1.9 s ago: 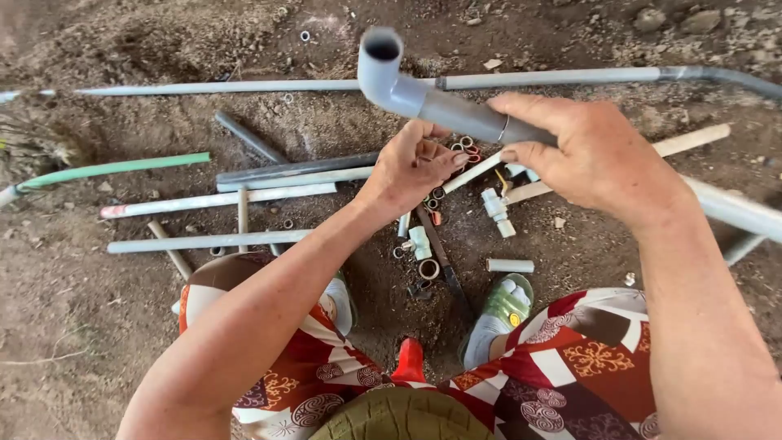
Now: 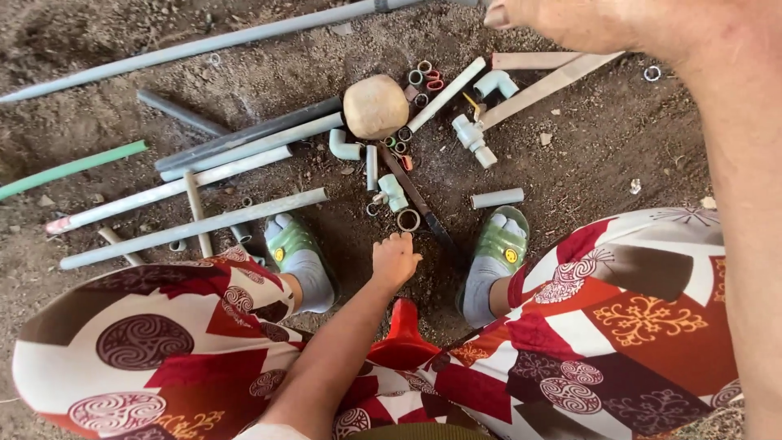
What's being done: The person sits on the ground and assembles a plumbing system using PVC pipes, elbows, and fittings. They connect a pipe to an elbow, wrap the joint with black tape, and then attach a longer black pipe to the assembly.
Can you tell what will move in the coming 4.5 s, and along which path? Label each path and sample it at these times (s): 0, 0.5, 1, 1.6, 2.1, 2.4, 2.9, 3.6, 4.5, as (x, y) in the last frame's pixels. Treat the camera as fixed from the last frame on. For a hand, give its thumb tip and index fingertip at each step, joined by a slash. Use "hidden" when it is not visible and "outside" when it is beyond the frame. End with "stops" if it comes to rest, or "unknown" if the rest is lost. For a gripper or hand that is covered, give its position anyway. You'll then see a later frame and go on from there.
gray PVC pipe with elbow: (464, 2) hidden hidden (475, 71) (442, 107) (413, 54) (407, 40) (472, 39) (485, 51)
black tape strip: hidden hidden hidden (324, 105) (219, 114) (250, 66) hidden hidden hidden
left hand: (421, 259)/(405, 245) (406, 239)/(405, 239) (398, 230)/(404, 223) (348, 103)/(357, 85) (335, 75)/(353, 65) (342, 52)/(353, 40) (349, 46)/(347, 39) (390, 44)/(386, 14) (403, 63)/(410, 54)

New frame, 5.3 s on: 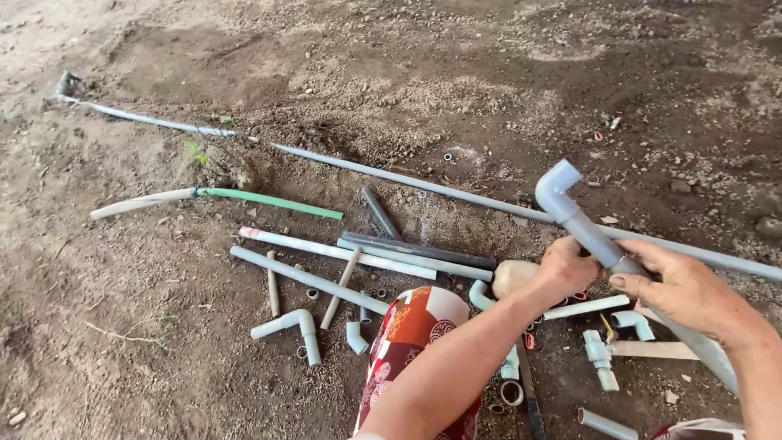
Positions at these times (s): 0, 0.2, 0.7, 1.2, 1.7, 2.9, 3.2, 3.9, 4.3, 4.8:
gray PVC pipe with elbow: (672, 312) (674, 316) (679, 318) (686, 308) (703, 305) (713, 321) (711, 332) (712, 333) (691, 327) (700, 333)
black tape strip: hidden hidden hidden (576, 248) (583, 248) (598, 255) (602, 257) (620, 258) (617, 271) (614, 274)
left hand: (596, 268)/(594, 250) (601, 272)/(605, 262) (600, 261)/(610, 253) (611, 244)/(612, 247) (616, 247)/(618, 246) (609, 248)/(602, 261) (605, 246)/(598, 260) (571, 275)/(562, 284) (629, 258)/(638, 238) (607, 271)/(616, 265)
right hand: (612, 282)/(615, 241) (613, 280)/(631, 231) (607, 278)/(627, 232) (621, 273)/(624, 230) (637, 269)/(633, 235) (619, 268)/(606, 241) (597, 272)/(592, 261) (617, 271)/(614, 275) (612, 282)/(603, 276) (621, 281)/(612, 279)

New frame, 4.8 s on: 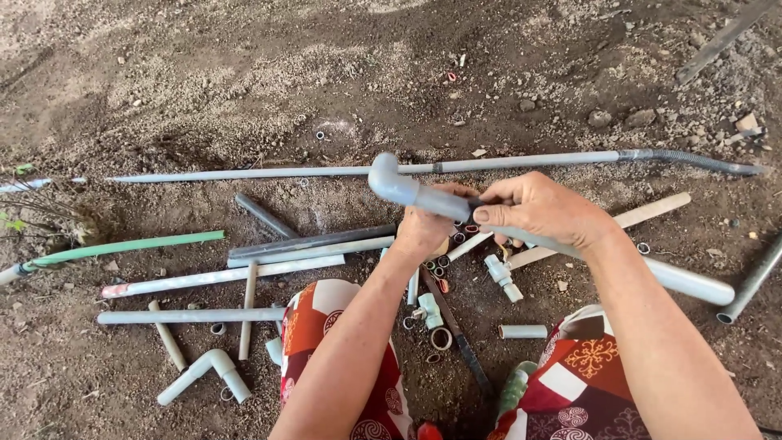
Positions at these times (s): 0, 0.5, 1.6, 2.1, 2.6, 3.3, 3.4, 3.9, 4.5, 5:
gray PVC pipe with elbow: (544, 237) (548, 229) (557, 225) (556, 233) (557, 234) (552, 235) (551, 236) (529, 230) (522, 219) (516, 219)
black tape strip: (473, 208) (478, 191) (475, 186) (473, 184) (476, 183) (470, 186) (470, 189) (460, 186) (457, 178) (454, 175)
left hand: (470, 207)/(476, 198) (474, 207)/(473, 201) (469, 198)/(466, 203) (467, 196)/(466, 195) (461, 201)/(466, 188) (465, 193)/(451, 187) (466, 193)/(453, 187) (464, 184)/(447, 180) (458, 183)/(445, 178) (456, 180)/(448, 161)
right hand: (474, 215)/(472, 214) (477, 189)/(477, 182) (481, 205)/(476, 180) (480, 204)/(470, 178) (482, 201)/(473, 174) (480, 204)/(468, 176) (479, 205)/(468, 180) (465, 214)/(457, 176) (468, 210)/(461, 182) (463, 210)/(461, 174)

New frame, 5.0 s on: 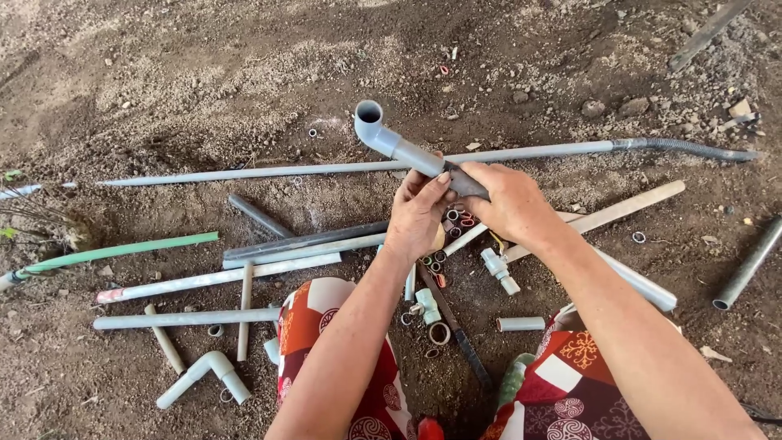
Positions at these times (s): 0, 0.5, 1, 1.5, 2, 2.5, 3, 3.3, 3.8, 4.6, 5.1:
gray PVC pipe with elbow: (511, 213) (506, 206) (537, 203) (521, 201) (533, 197) (532, 196) (534, 196) (538, 194) (538, 189) (523, 188) (518, 188)
black tape strip: (447, 170) (447, 168) (457, 172) (456, 183) (451, 178) (450, 176) (450, 176) (453, 175) (476, 156) (461, 163) (456, 165)
left hand: (449, 175)/(441, 155) (446, 174)/(436, 164) (457, 178)/(448, 174) (457, 177)/(443, 173) (452, 175)/(441, 178) (449, 171)/(438, 179) (450, 174)/(439, 182) (447, 169)/(441, 181) (423, 164)/(442, 162) (428, 166)/(437, 168) (427, 167)/(435, 171)
right hand: (457, 204)/(454, 168) (456, 193)/(455, 162) (475, 193)/(458, 161) (476, 203)/(457, 172) (480, 201)/(457, 171) (479, 199)/(455, 169) (481, 197)/(453, 168) (483, 195)/(453, 160) (487, 186)/(479, 153) (477, 188)/(463, 151) (477, 189)/(458, 157)

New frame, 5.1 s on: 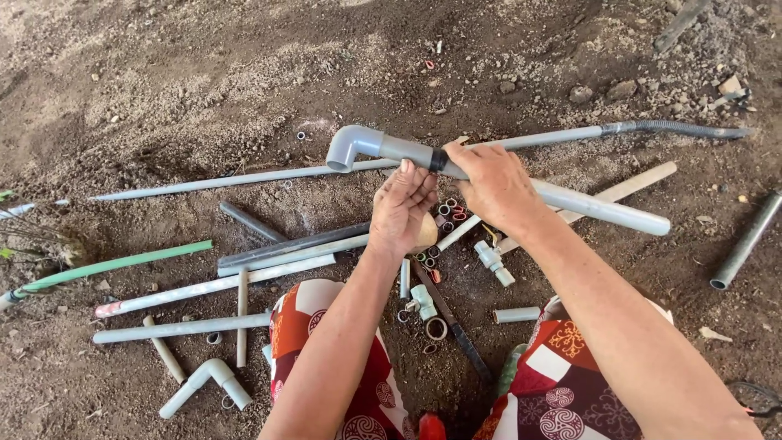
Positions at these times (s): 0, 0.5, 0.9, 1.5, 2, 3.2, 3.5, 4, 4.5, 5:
gray PVC pipe with elbow: (501, 180) (503, 193) (492, 187) (475, 185) (481, 182) (501, 175) (517, 176) (517, 186) (521, 189) (513, 188)
black tape strip: (439, 160) (428, 178) (424, 175) hidden hidden (419, 169) (434, 167) (422, 181) (420, 190) (416, 187)
pale green PVC valve: (423, 302) (423, 302) (423, 302) (423, 302) (423, 302) (427, 301) (399, 308) stops
wide PVC ring fitting: (436, 328) (436, 328) (436, 328) (436, 328) (436, 328) (436, 328) (436, 328) (436, 328) (438, 324) (438, 345)
left hand: (408, 164)/(418, 167) (429, 168)/(417, 176) (426, 164)/(414, 170) (408, 159)/(398, 169) (407, 167)/(397, 172) (410, 290)/(413, 306) (388, 304)/(382, 301) (417, 310)/(415, 312) (430, 331)/(430, 333) (437, 368)/(429, 360)
right hand: (461, 183)/(440, 153) (449, 197)/(432, 176) (445, 197)/(435, 168) (500, 212)/(496, 184) (499, 205)/(485, 183) (482, 194)/(462, 173) (494, 195)/(475, 170) (488, 203)/(465, 182) (479, 208)/(461, 196) (474, 208)/(461, 190)

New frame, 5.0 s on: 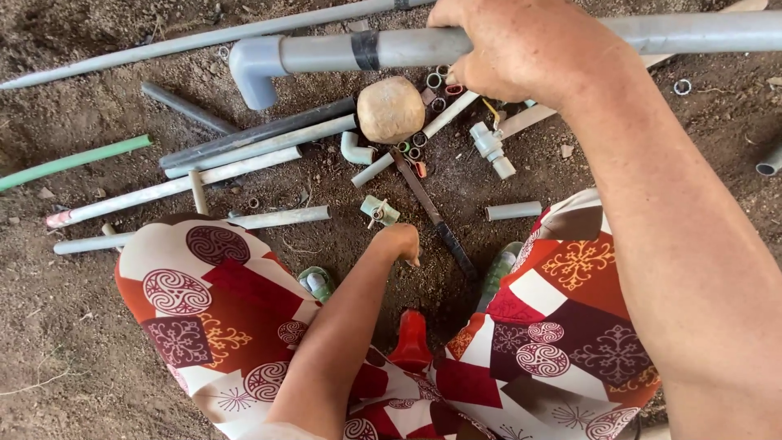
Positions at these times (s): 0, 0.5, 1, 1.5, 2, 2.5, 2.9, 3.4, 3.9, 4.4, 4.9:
gray PVC pipe with elbow: (519, 43) (523, 45) (520, 48) (523, 46) (544, 36) (516, 37) (470, 71) (482, 95) (540, 58) (535, 86) (412, 76)
black tape strip: (365, 50) (365, 57) (363, 63) (362, 61) (368, 35) outside (337, 26) (340, 56) outside (369, 71) (304, 85)
pale green PVC valve: (380, 211) (380, 211) (390, 196) (403, 176) (420, 149) (364, 101) (382, 102) (396, 124) (379, 228) (398, 213) (422, 195)
wide PVC ring fitting: (422, 244) (421, 269) stops
left hand: (420, 268)/(413, 259) (413, 231)/(414, 231) (411, 205)/(399, 192) (390, 212)/(382, 196) (417, 137)/(410, 133) (349, 86)/(355, 68) (382, 86)/(381, 72) (404, 98)/(402, 85) (412, 198)/(408, 171) (413, 99)/(464, 95) (356, 62)/(383, 68)
right hand: (455, 81)/(438, 50) (454, 84)/(442, 65) (451, 88)/(438, 72) (453, 86)/(435, 69) (461, 68)/(447, 56) (446, 57)/(439, 2) (405, 99)/(398, 38) (410, 123)/(402, 74) (455, 90)/(447, 30) (449, 109)/(435, 108) outside

